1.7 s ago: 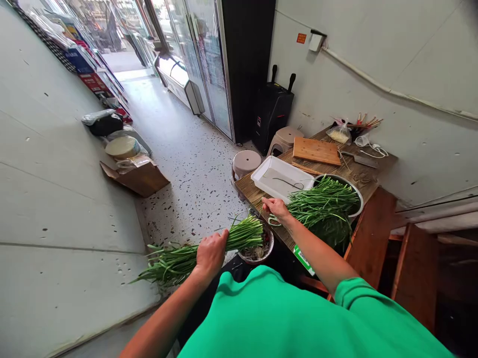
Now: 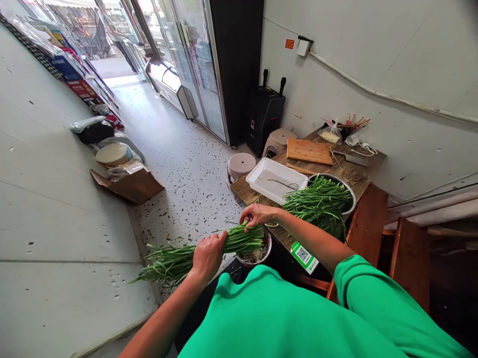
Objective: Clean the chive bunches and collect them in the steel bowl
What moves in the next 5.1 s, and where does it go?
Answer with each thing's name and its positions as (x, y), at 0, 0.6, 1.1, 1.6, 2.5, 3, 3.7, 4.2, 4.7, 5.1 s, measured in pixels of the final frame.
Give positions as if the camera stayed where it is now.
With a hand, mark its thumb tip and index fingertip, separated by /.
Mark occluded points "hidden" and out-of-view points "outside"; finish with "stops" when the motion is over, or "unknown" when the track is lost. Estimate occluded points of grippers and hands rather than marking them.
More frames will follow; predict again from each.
bunch of green chives: (203, 255) (203, 252) (204, 254) (220, 262) (224, 260) (222, 262) (215, 261) (214, 261) (220, 256) (221, 255)
left hand: (219, 245)/(225, 238) (217, 246)/(223, 238) (209, 255)/(216, 238) (221, 276)/(229, 270) (219, 263)/(240, 267) (226, 270)/(234, 272) (218, 270)/(224, 272) (215, 274)/(222, 276) (223, 266)/(229, 266) (225, 263)/(229, 265)
right hand: (247, 232)/(241, 227) (250, 220)/(248, 218) (248, 215)/(255, 219) (247, 232)/(241, 220) (254, 226)/(246, 210) (258, 197)/(259, 201) (242, 217)/(242, 219) (247, 223)/(247, 224) (245, 228)/(247, 224) (249, 231)/(247, 225)

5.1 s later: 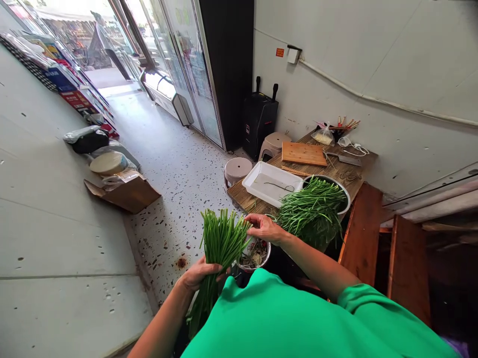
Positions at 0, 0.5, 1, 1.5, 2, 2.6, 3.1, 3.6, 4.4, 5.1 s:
bunch of green chives: (217, 261) (215, 264) (215, 262) (217, 261) (217, 261) (216, 260) (214, 269) (215, 267) (216, 267) (211, 274)
left hand: (221, 269)/(226, 270) (220, 273)/(222, 275) (222, 269)/(224, 269) (222, 269)/(224, 269) (223, 268)/(226, 267) (222, 267)/(225, 269) (211, 268)/(228, 276) (216, 262)/(227, 270) (229, 262)/(231, 256) (220, 273)/(223, 266)
right hand: (244, 235)/(243, 229) (244, 227)/(248, 225) (245, 224)/(246, 224) (253, 223)/(247, 224) (254, 223)/(249, 223) (249, 212)/(253, 218) (239, 230)/(232, 210) (244, 225)/(241, 218) (232, 221)/(233, 222) (239, 216)/(242, 218)

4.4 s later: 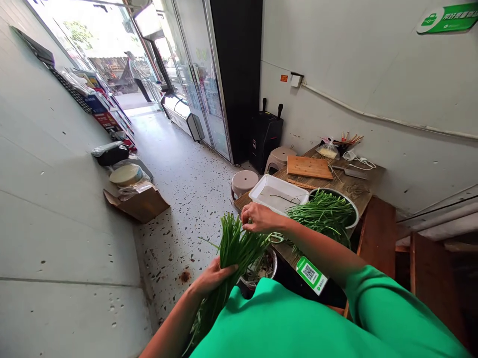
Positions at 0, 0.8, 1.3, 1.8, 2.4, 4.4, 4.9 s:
bunch of green chives: (227, 271) (222, 278) (227, 281) (229, 277) (236, 270) (241, 269) (244, 269)
left hand: (240, 266)/(241, 262) (231, 278)/(233, 272) (235, 282)/(238, 276) (237, 277)/(238, 273) (245, 274)/(245, 269) (246, 271)/(243, 269) (252, 275)/(251, 272)
right hand: (243, 227)/(244, 227) (248, 224)/(251, 226) (245, 241)/(247, 242) (255, 224)/(259, 227) (258, 229)/(258, 234) (270, 220)/(273, 227) (252, 229)/(247, 223)

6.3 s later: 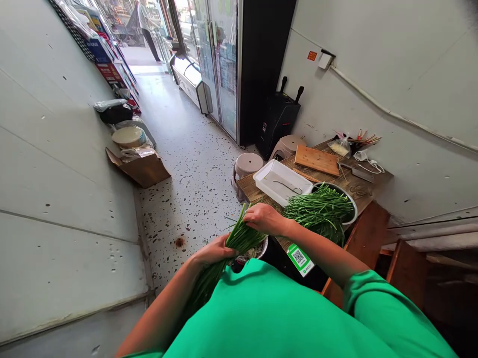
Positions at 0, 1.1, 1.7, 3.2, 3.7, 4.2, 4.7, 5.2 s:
bunch of green chives: (228, 254) (226, 256) (226, 254) (229, 248) (225, 248) (230, 248) (235, 248) (238, 248)
left hand: (241, 255)/(239, 247) (236, 261)/(241, 250) (238, 259)/(241, 249) (235, 255)/(234, 247) (229, 256)/(230, 251) (231, 257)/(234, 252) (234, 258)/(242, 254) (237, 258)/(249, 252)
right hand: (246, 224)/(245, 225) (250, 223)/(246, 222) (246, 228)/(248, 229) (271, 193)/(269, 201) (268, 191)/(271, 206) (267, 196)/(270, 211) (269, 204)/(270, 209) (254, 223)/(255, 220)

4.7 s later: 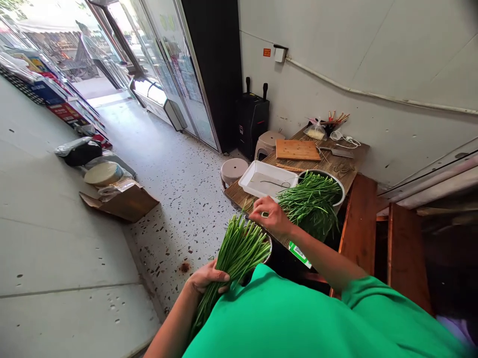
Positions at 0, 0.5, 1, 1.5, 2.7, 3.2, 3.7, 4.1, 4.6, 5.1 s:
bunch of green chives: (229, 268) (231, 267) (235, 265) (231, 269) (232, 270) (233, 267) (234, 264) (233, 262) (229, 254) (227, 254)
left hand: (229, 280)/(238, 272) (231, 279)/(245, 267) (234, 277)/(246, 271) (226, 285)/(238, 277) (221, 292)/(238, 276) unknown
right hand: (250, 215)/(254, 218) (241, 238)/(241, 234) (238, 238)/(240, 238) (251, 204)/(260, 210) (239, 229)/(240, 231) (240, 215)/(243, 223) (255, 201)/(265, 217) (268, 204)/(273, 219) (257, 230)/(260, 223) (252, 225)/(256, 220)

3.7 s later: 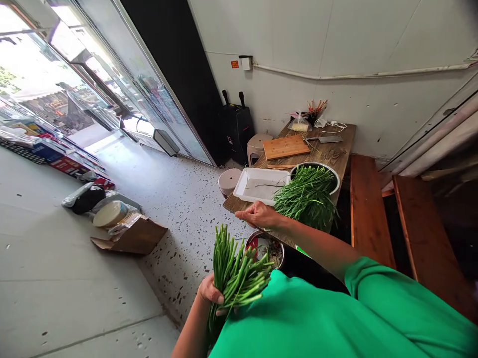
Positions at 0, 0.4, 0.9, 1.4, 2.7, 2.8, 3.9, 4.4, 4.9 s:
bunch of green chives: (232, 281) (230, 280) (226, 273) (224, 273) (225, 268) (224, 268) (207, 279) (202, 282) (196, 277)
left hand: (220, 302)/(238, 289) (222, 299)/(237, 286) (228, 286)/(234, 279) (226, 286)/(231, 278) (228, 280)/(232, 275) (229, 279)/(230, 274) (210, 287)/(209, 281) (205, 295)/(206, 284) (199, 288)/(201, 287)
right hand: (236, 216)/(249, 228) (242, 218)/(253, 230) (244, 243)/(247, 235) (240, 239)/(244, 233) (243, 230)/(242, 226) (243, 228)/(241, 226) (224, 238)/(228, 233) (223, 248)/(226, 247) (209, 231)/(214, 231)

